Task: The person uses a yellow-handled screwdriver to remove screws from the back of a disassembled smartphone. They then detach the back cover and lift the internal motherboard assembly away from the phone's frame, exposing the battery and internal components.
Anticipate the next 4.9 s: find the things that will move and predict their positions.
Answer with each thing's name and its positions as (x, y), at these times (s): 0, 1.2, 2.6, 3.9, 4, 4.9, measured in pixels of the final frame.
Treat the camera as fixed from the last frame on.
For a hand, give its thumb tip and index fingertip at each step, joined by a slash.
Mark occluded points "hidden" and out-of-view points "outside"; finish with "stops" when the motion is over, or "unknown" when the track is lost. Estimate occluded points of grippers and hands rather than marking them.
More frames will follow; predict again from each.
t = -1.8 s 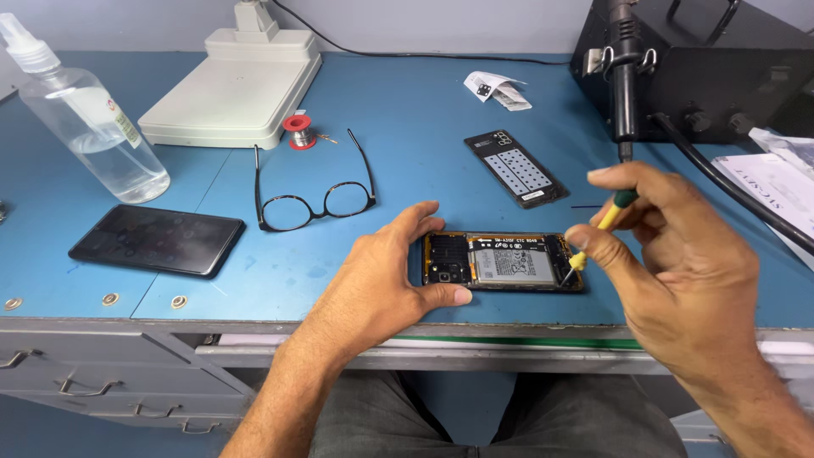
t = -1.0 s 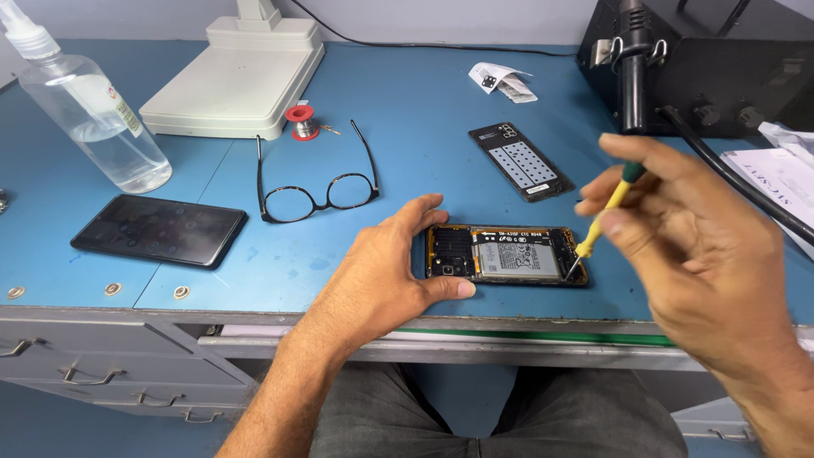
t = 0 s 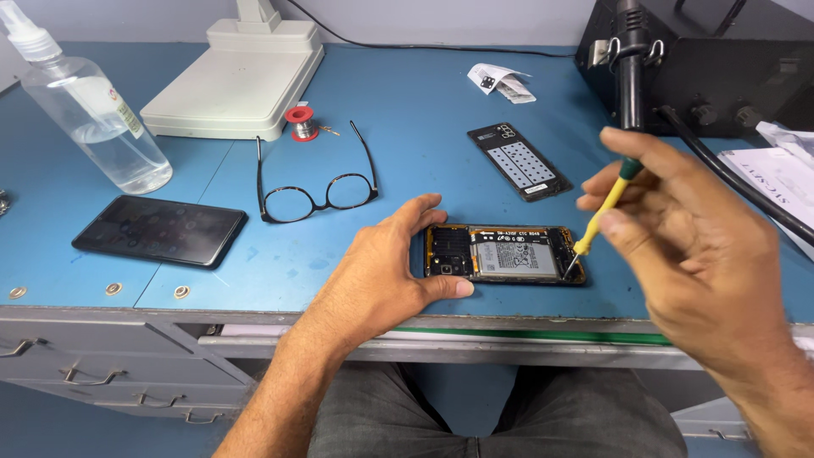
yellow screwdriver with green cap: (604, 211) (608, 211) (632, 191) (596, 189) (593, 187) (601, 190)
right hand: (607, 221)/(610, 145) (604, 210)/(611, 144) (637, 198)/(672, 121) (599, 190)/(596, 133) (574, 194)/(579, 136) (609, 183)/(603, 126)

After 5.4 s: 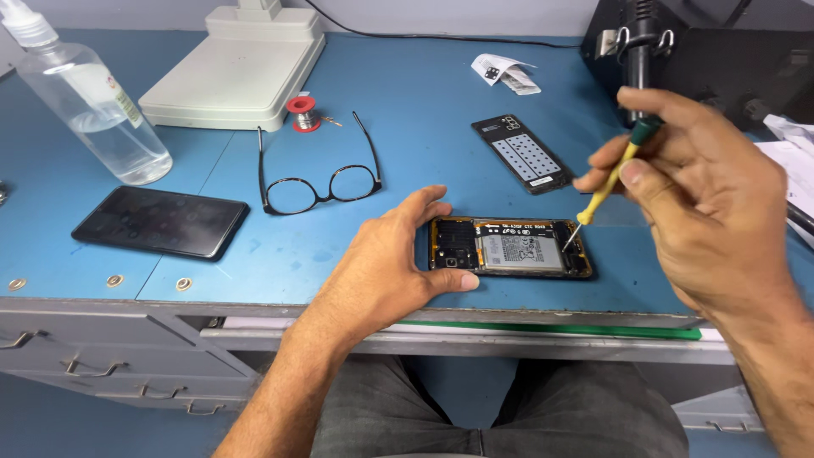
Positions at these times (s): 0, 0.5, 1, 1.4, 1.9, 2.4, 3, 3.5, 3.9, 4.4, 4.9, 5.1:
yellow screwdriver with green cap: (612, 179) (610, 178) (643, 175) (636, 182) (627, 196) (624, 189) (624, 181) (623, 184) (625, 185) (624, 187) (625, 180) (627, 179)
right hand: (625, 167)/(618, 106) (615, 170)/(612, 94) (642, 184)/(673, 81) (637, 195)/(658, 104) (604, 210)/(621, 145) (627, 185)/(619, 135) (615, 188)/(626, 118) (614, 190)/(627, 119) (610, 185)/(621, 116) (604, 183)/(622, 114) (599, 192)/(628, 108) (610, 194)/(633, 112)

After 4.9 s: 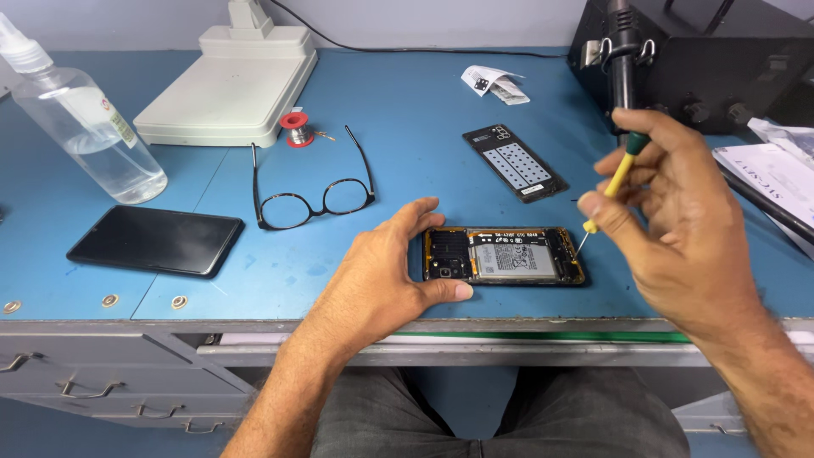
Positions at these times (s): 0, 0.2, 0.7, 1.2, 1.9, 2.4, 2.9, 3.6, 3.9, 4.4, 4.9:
yellow screwdriver with green cap: (612, 188) (613, 187) (614, 190) (614, 193) (628, 188) (610, 186) (603, 181) (609, 179) (602, 175) (608, 181) (605, 184)
right hand: (587, 200)/(612, 120) (598, 202)/(616, 123) (607, 197)/(620, 128) (605, 200)/(617, 130) (639, 183)/(643, 120) (588, 188)/(604, 132) (600, 185)/(596, 130) (615, 175)/(610, 120) (603, 183)/(608, 119) (613, 186)/(624, 111) (594, 188)/(613, 128)

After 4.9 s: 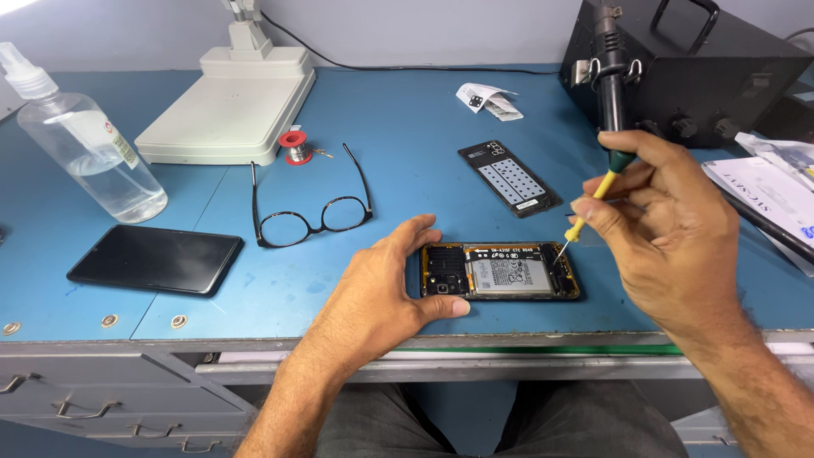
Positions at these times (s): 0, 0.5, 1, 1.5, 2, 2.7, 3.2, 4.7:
yellow screwdriver with green cap: (595, 198) (577, 203) (580, 199) (581, 197) (582, 196) (596, 196) (597, 212) (575, 207)
opened smartphone with exposed battery: (500, 271) (501, 271) (502, 269) (499, 269) (498, 269) (499, 271) (498, 270) (449, 196)
left hand: (468, 313)/(432, 213) (467, 312)/(430, 216) (468, 312)/(430, 216) (466, 312)/(429, 214) (466, 311)/(430, 213) (467, 311)/(430, 216) (466, 316)/(435, 192) (476, 174)/(467, 169)
right hand: (586, 202)/(602, 144) (571, 214)/(570, 155) (585, 198)/(578, 142) (588, 200)/(582, 146) (587, 198)/(587, 145) (600, 195)/(602, 141) (594, 233)/(589, 209) (508, 239)/(488, 225)

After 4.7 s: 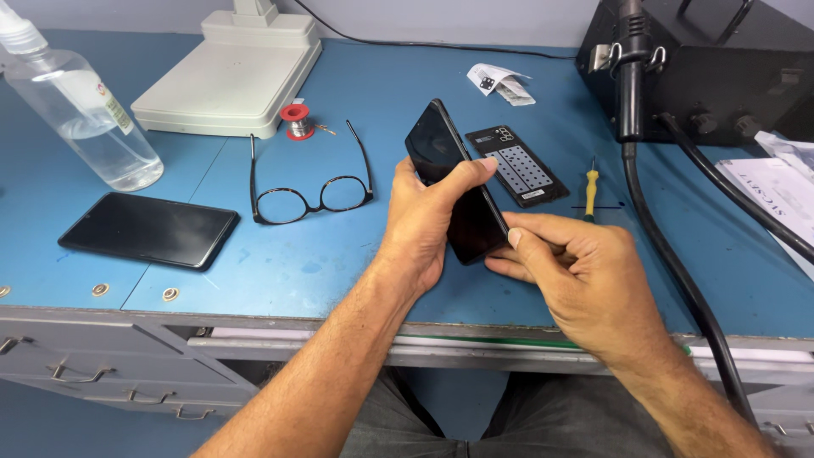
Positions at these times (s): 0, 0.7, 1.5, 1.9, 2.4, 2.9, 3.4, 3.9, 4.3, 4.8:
yellow screwdriver with green cap: (591, 191) (591, 191) (591, 191) (591, 191) (591, 191) (591, 191) (591, 191) (591, 191) (588, 208) (634, 89)
opened smartphone with exposed battery: (458, 184) (460, 187) (464, 189) (454, 174) (471, 185) (471, 187) (470, 161) (435, 181) (440, 184) (453, 203)
left hand: (489, 163)/(479, 157) (464, 177)/(451, 136) (499, 173)/(455, 133) (488, 185)/(435, 96) (492, 217)/(472, 119) (483, 224)/(488, 125) (467, 133)/(484, 131) (389, 122)/(476, 111) (397, 122)/(489, 107) (410, 123)/(506, 123)
right hand: (518, 233)/(497, 217) (498, 186)/(488, 186) (495, 110)/(475, 93) (516, 97)/(506, 95) (516, 117)/(501, 105) (516, 103)/(507, 105) (537, 83)/(517, 81) (609, 215)/(585, 179) (602, 201)/(581, 195) (603, 93)/(678, 43)

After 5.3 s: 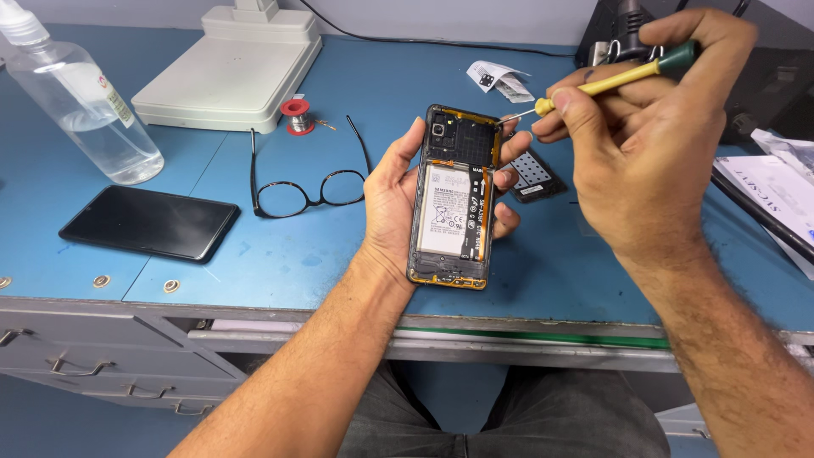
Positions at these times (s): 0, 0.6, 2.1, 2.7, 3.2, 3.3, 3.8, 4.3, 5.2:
yellow screwdriver with green cap: (604, 85) (595, 110) (599, 148) (602, 151) (599, 157) (606, 151) (596, 162) (597, 162) (612, 185)
opened smartphone with exposed battery: (454, 197) (456, 200) (447, 221) (448, 219) (449, 224) (450, 224) (448, 227) (447, 227) (445, 215)
left hand: (421, 117)/(511, 117) (421, 113)/(510, 130) (442, 129)/(511, 173) (444, 128)/(515, 172) (444, 129)/(516, 177) (447, 130)/(519, 177) (446, 133)/(513, 177) (449, 133)/(515, 177) (448, 124)/(509, 170)
right hand: (579, 85)/(643, 55) (561, 96)/(604, 96) (572, 156)/(571, 154) (572, 165)/(569, 147) (584, 157)/(589, 173) (566, 165)/(568, 149) (587, 161)/(590, 172) (585, 159)/(581, 154) (591, 194)/(592, 178)

